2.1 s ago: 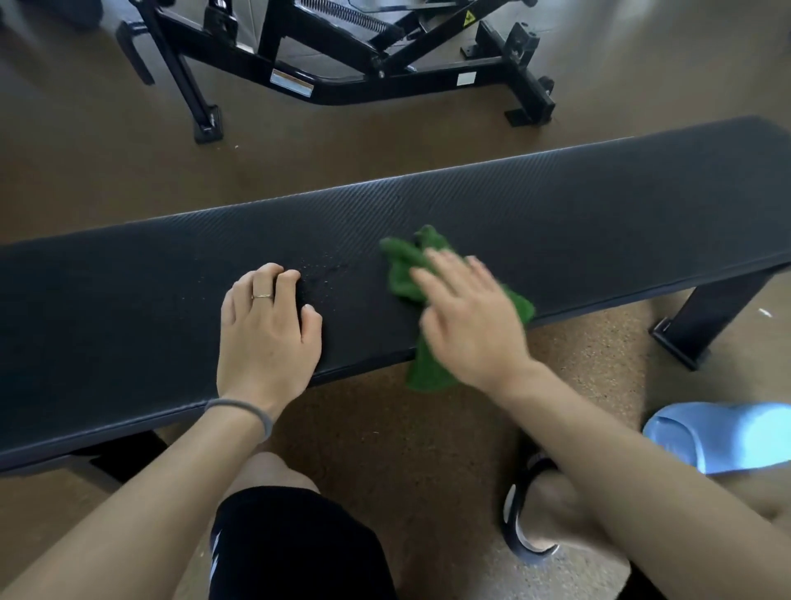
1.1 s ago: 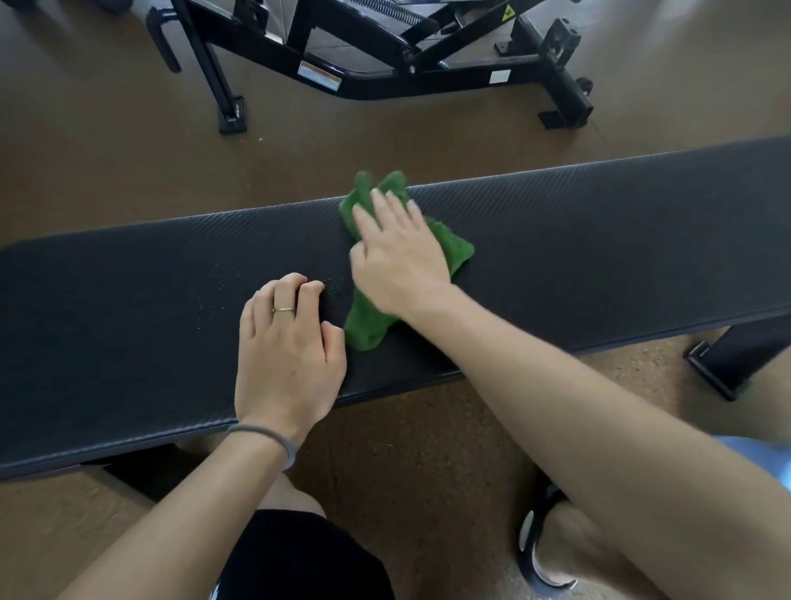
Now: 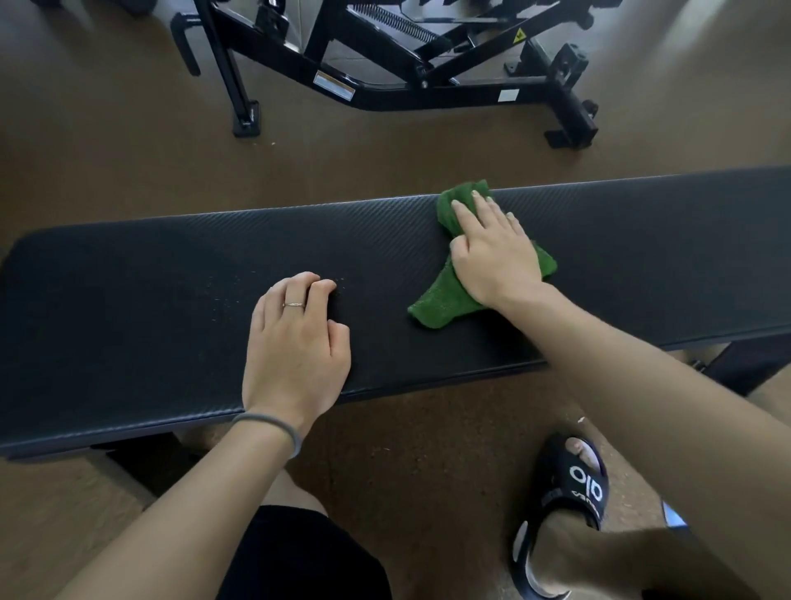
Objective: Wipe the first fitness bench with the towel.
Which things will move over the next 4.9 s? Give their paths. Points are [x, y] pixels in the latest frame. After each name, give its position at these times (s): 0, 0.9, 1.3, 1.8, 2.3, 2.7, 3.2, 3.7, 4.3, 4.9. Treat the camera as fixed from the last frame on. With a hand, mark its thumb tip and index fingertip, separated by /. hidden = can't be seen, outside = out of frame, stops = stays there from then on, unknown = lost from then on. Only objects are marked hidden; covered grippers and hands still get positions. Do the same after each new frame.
green towel: [477, 257] [332, 281] [315, 292] [276, 299] [402, 247] [310, 238] [281, 242] [252, 292] [255, 369] [247, 373]
left hand: [328, 316]/[323, 288] [213, 330]/[213, 322] [210, 332]/[211, 319] [201, 329]/[210, 318] [194, 326]/[205, 321] [194, 332]/[203, 322] [190, 328]/[200, 323] [33, 368]/[43, 363] [37, 377]/[40, 365] outside
right hand: [458, 235]/[456, 201] [296, 279]/[299, 238] [277, 271]/[273, 232] [239, 284]/[229, 247] [370, 219]/[367, 198] [285, 214]/[289, 215] [240, 206]/[249, 215] [197, 289]/[181, 255] [252, 418]/[190, 394] [255, 407]/[179, 407]

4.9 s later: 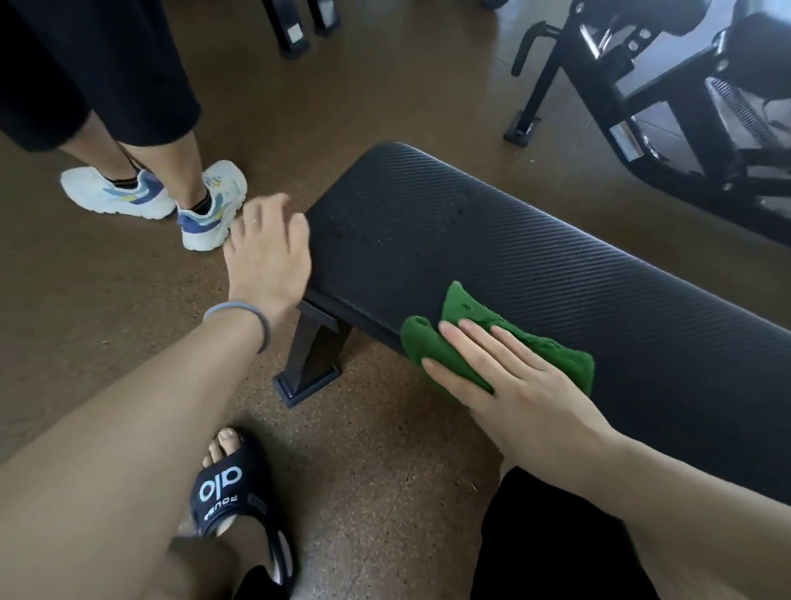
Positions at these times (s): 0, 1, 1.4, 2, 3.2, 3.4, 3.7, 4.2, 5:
green towel: [489, 356] [382, 291] [371, 276] [382, 275] [489, 288] [490, 245] [506, 247] [426, 194] [383, 182]
left hand: [298, 222]/[299, 215] [279, 225]/[309, 236] [278, 222]/[291, 226] [283, 223]/[296, 232] [320, 221]/[311, 200] [321, 222]/[311, 199] [320, 222]/[312, 200] [326, 223]/[315, 201] [312, 204]/[321, 198]
right hand: [469, 386]/[425, 343] [375, 332]/[345, 288] [331, 248]/[314, 219] [352, 261]/[331, 228] [478, 253]/[469, 219] [489, 198]/[482, 183] [515, 198]/[513, 187] [417, 149]/[423, 151] [351, 158]/[359, 154]

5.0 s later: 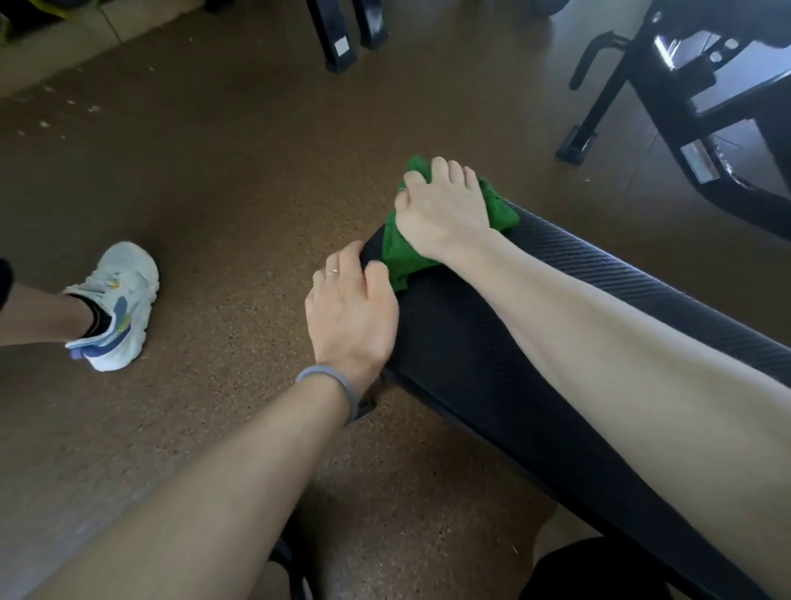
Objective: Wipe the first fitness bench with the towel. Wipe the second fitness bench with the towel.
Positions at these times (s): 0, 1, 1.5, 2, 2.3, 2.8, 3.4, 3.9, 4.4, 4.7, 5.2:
green towel: [435, 220] [410, 340] [446, 221] [510, 242] [417, 251] [401, 286] [580, 313] [430, 319] outside hidden hidden
left hand: [361, 254]/[369, 242] [316, 264]/[355, 274] [321, 274]/[353, 279] [320, 272]/[351, 285] [314, 257]/[353, 273] [314, 255]/[338, 274] [316, 265]/[336, 273] [325, 263]/[338, 281] outside unknown
right hand: [403, 195]/[409, 188] [373, 340]/[353, 299] [447, 177]/[445, 182] [502, 193]/[503, 208] [385, 227]/[400, 202] [381, 238]/[371, 212] [568, 271]/[583, 240] [416, 300]/[401, 278] outside unknown

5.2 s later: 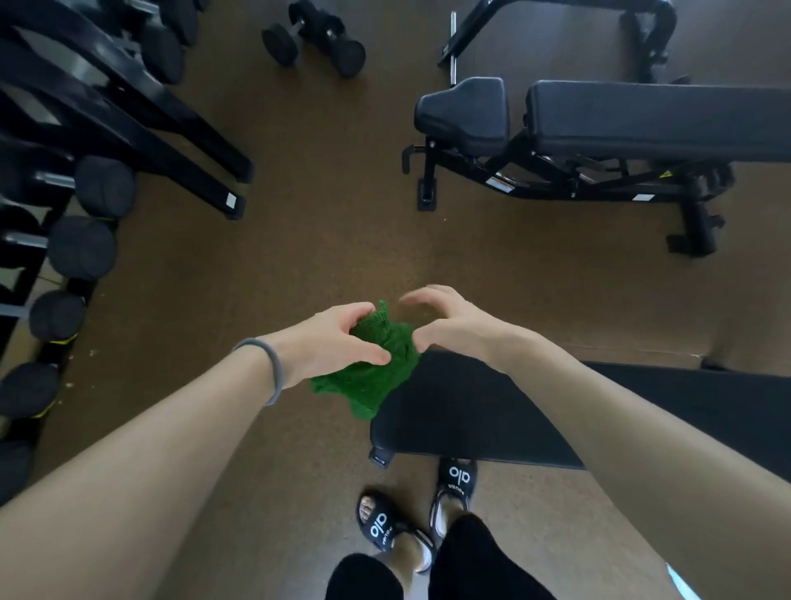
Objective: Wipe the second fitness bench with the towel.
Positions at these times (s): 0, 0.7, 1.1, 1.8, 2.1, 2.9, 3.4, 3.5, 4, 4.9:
green towel: [372, 362] [314, 189] [274, 131] [391, 72] [474, 36] [471, 111] [483, 111] [484, 107] [488, 101] [456, 96]
left hand: [391, 351]/[388, 315] [297, 186]/[310, 181] [248, 131]/[260, 117] [375, 58]/[378, 48] [449, 30]/[455, 19] [476, 111]/[489, 100] [491, 104]/[505, 98] [494, 103]/[507, 95] [501, 97]/[512, 92] [468, 81]/[458, 84]
right hand: [412, 343]/[391, 293] [335, 202]/[331, 195] [301, 145]/[306, 134] [429, 90]/[426, 75] [494, 56]/[493, 46] [508, 118]/[500, 121] [515, 118]/[502, 127] [516, 119]/[502, 129] [517, 122]/[506, 122] [515, 127]/[505, 125]

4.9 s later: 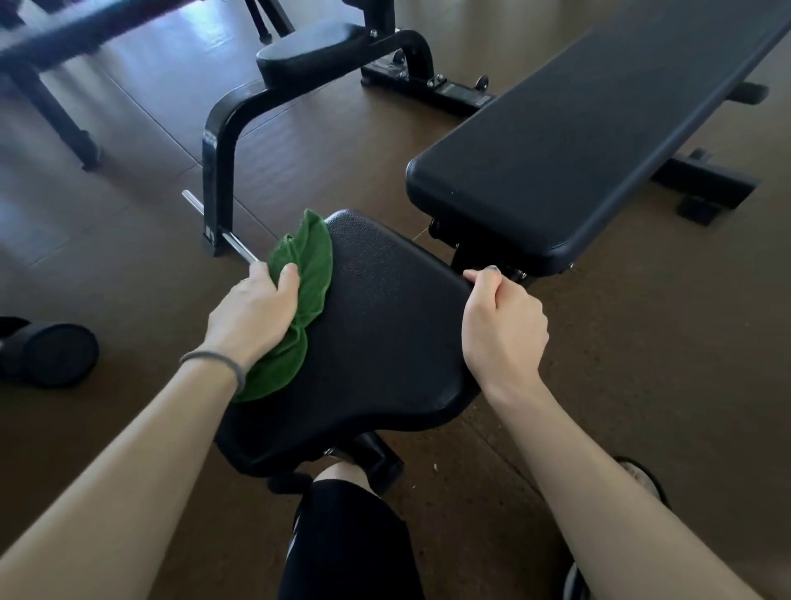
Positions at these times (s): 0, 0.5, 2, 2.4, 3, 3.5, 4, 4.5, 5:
green towel: [287, 307] [365, 254] [298, 332] [314, 330] [436, 356] [430, 346] [454, 327] [405, 284] [412, 282]
left hand: [287, 264]/[270, 280] [395, 222]/[395, 218] [293, 306]/[266, 288] [331, 311]/[313, 271] [477, 334]/[450, 313] [464, 325]/[430, 300] [506, 304]/[478, 293] [426, 239]/[411, 241] [447, 249]/[428, 260]
right hand: [502, 271]/[461, 282] [502, 272]/[464, 286] [497, 276]/[462, 267] [495, 277]/[459, 282] [484, 260]/[460, 291] [462, 238]/[432, 273] [489, 223]/[470, 185] [492, 220]/[473, 190] [494, 216]/[474, 189]

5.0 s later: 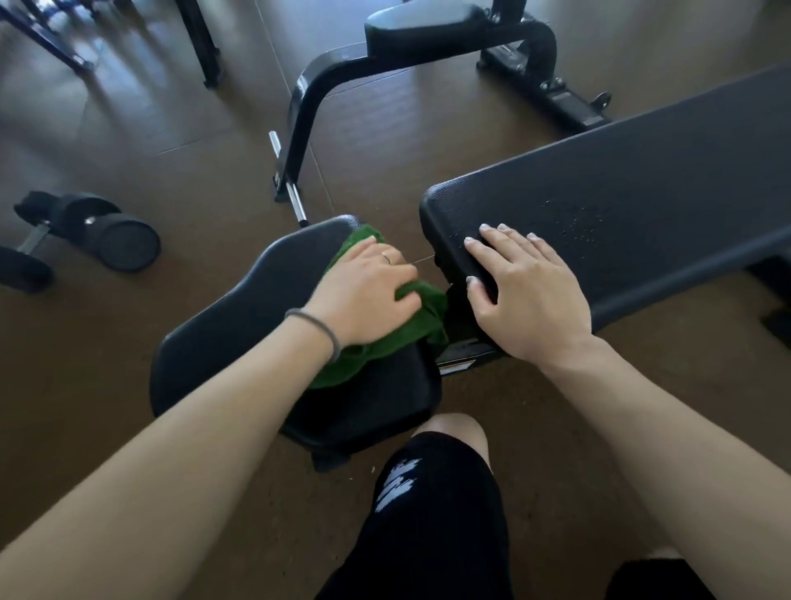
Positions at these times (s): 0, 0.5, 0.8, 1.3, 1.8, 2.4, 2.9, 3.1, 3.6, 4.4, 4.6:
green towel: [377, 309] [356, 257] [489, 194] [522, 259] [523, 238] [529, 213] [465, 198] [465, 219] [461, 205] [546, 236] [550, 213]
left hand: [417, 292]/[407, 292] [364, 193]/[372, 217] [480, 159]/[489, 177] [556, 285]/[573, 252] [545, 266]/[560, 234] [548, 227]/[567, 199] [470, 186]/[462, 168] [477, 229]/[460, 200] [478, 212]/[467, 192] [583, 251]/[595, 219] [598, 216]/[605, 184]
right hand: [478, 276]/[476, 238] [485, 264]/[486, 237] [592, 219]/[582, 201] [628, 231]/[623, 203] [620, 235]/[621, 211] [625, 235]/[622, 208] [624, 235]/[621, 211] [622, 235]/[621, 211] [620, 237]/[618, 213] [669, 228]/[653, 201] [701, 226]/[683, 199]

